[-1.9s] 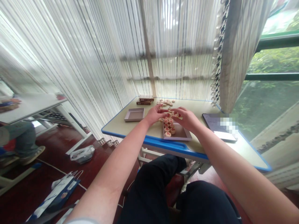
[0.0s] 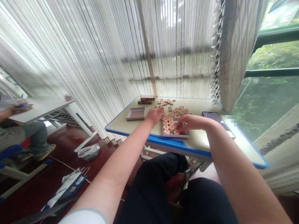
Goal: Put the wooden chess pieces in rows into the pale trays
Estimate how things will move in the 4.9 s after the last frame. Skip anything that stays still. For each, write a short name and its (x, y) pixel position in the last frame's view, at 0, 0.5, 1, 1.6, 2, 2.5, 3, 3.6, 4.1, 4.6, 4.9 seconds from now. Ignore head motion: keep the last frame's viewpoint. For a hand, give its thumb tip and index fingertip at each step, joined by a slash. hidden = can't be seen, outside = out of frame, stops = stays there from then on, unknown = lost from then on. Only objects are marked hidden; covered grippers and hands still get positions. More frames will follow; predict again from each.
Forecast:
round wooden chess piece with red character: hidden hidden hidden hidden hidden hidden hidden hidden hidden (161, 113) (169, 111)
left hand: (164, 108)/(163, 115) (163, 107)/(163, 114) (163, 108)/(162, 115) (164, 108)/(163, 112) (164, 109)/(166, 114) (164, 111)/(166, 115) (163, 114)/(165, 115) (164, 114)/(165, 115) (162, 114)/(164, 113) (164, 114)/(163, 114) (169, 112)/(167, 110)
right hand: (179, 131)/(178, 130) (179, 132)/(177, 131) (179, 133)/(177, 132) (177, 133)/(177, 132) (177, 133)/(176, 132) (176, 125)/(179, 128) (182, 106)/(185, 112) (187, 103)/(190, 103) (186, 104)/(191, 98) (185, 105)/(187, 100) (173, 115)/(171, 109)

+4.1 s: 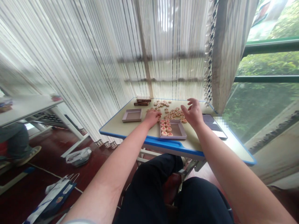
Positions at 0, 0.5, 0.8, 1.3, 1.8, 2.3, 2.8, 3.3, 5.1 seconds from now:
round wooden chess piece with red character: hidden (158, 114) (166, 113) (168, 113) (174, 121) (172, 126) (170, 132) stops
left hand: (159, 116)/(161, 115) (161, 116)/(160, 115) (166, 113)/(164, 111) (168, 114)/(166, 112) (157, 110)/(157, 111) stops
right hand: (183, 106)/(187, 101) (181, 107)/(183, 102) (170, 116)/(168, 111) (168, 117)/(167, 113) (175, 123)/(173, 121) (174, 127)/(172, 124) (172, 134)/(170, 131) (172, 134)/(170, 132) (174, 125)/(173, 128)

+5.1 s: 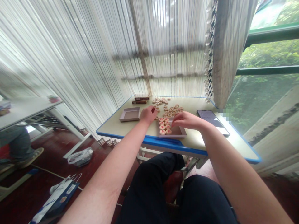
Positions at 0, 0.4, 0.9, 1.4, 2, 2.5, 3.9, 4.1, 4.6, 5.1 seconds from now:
round wooden chess piece with black character: hidden hidden hidden hidden hidden (158, 113) (161, 110) (165, 111) (167, 111) (173, 120)
left hand: (156, 109)/(156, 111) (155, 111)/(155, 110) (152, 111)/(154, 111) (151, 112)/(155, 111) (159, 112)/(159, 109) (157, 113)/(160, 112) (162, 113)/(162, 107) (166, 114)/(165, 108) (167, 113)/(166, 109) (157, 109)/(156, 108)
right hand: (173, 124)/(172, 126) (184, 110)/(181, 105) (177, 113)/(175, 110) (185, 107)/(181, 105) (182, 108)/(181, 109) (181, 109)/(180, 109) (172, 115)/(169, 113) (169, 116)/(167, 110) (167, 116)/(167, 113) (174, 122)/(174, 120)

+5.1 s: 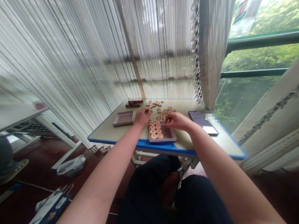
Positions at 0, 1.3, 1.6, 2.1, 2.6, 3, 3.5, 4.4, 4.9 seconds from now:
left hand: (150, 112)/(150, 112) (151, 104)/(150, 106) (151, 104)/(150, 107) (151, 104)/(150, 108) (151, 104)/(150, 109) (150, 104)/(150, 109) (150, 104)/(150, 109) (149, 104)/(149, 110) (147, 103)/(147, 109)
right hand: (166, 125)/(167, 122) (169, 123)/(169, 123) (170, 124)/(169, 123) (170, 123)/(169, 123) (169, 125)/(169, 124) (170, 125)/(169, 124) (170, 125)/(168, 124) (169, 125)/(169, 123) (171, 118)/(170, 115)

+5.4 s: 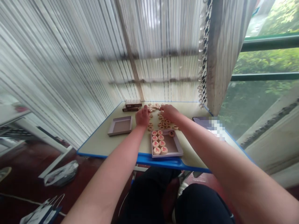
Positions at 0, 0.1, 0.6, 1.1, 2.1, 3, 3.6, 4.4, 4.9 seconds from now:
round wooden chess piece with black character: (161, 109) (160, 109) (162, 114) (172, 139) stops
left hand: (146, 105)/(151, 114) (144, 105)/(151, 113) (145, 105)/(150, 113) (151, 110)/(150, 119) (155, 111)/(150, 119) (154, 111)/(150, 119) (151, 109)/(149, 112) (145, 106)/(149, 111) (140, 105)/(149, 112)
right hand: (162, 112)/(160, 110) (160, 113)/(159, 110) (162, 115)/(163, 113) (173, 141)/(172, 139) (173, 141)/(173, 138) (176, 139)/(173, 137) (178, 133)/(175, 129) (184, 114)/(182, 107) (180, 117)/(178, 112)

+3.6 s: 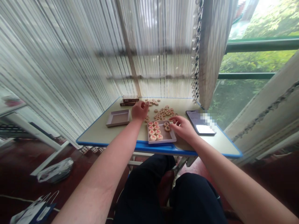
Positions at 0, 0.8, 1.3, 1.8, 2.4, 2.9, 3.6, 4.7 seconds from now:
left hand: (148, 102)/(146, 105) (142, 100)/(146, 105) (137, 98)/(146, 106) (140, 100)/(146, 109) (144, 101)/(144, 106) (154, 104)/(154, 103) (156, 105)/(155, 105) (156, 107)/(158, 106)
right hand: (172, 123)/(169, 120) (178, 108)/(177, 102) (175, 111)/(173, 107) (174, 112)/(172, 108) (172, 108)/(170, 105) (171, 106)/(170, 105) (170, 106)/(170, 107) (175, 109)/(173, 106)

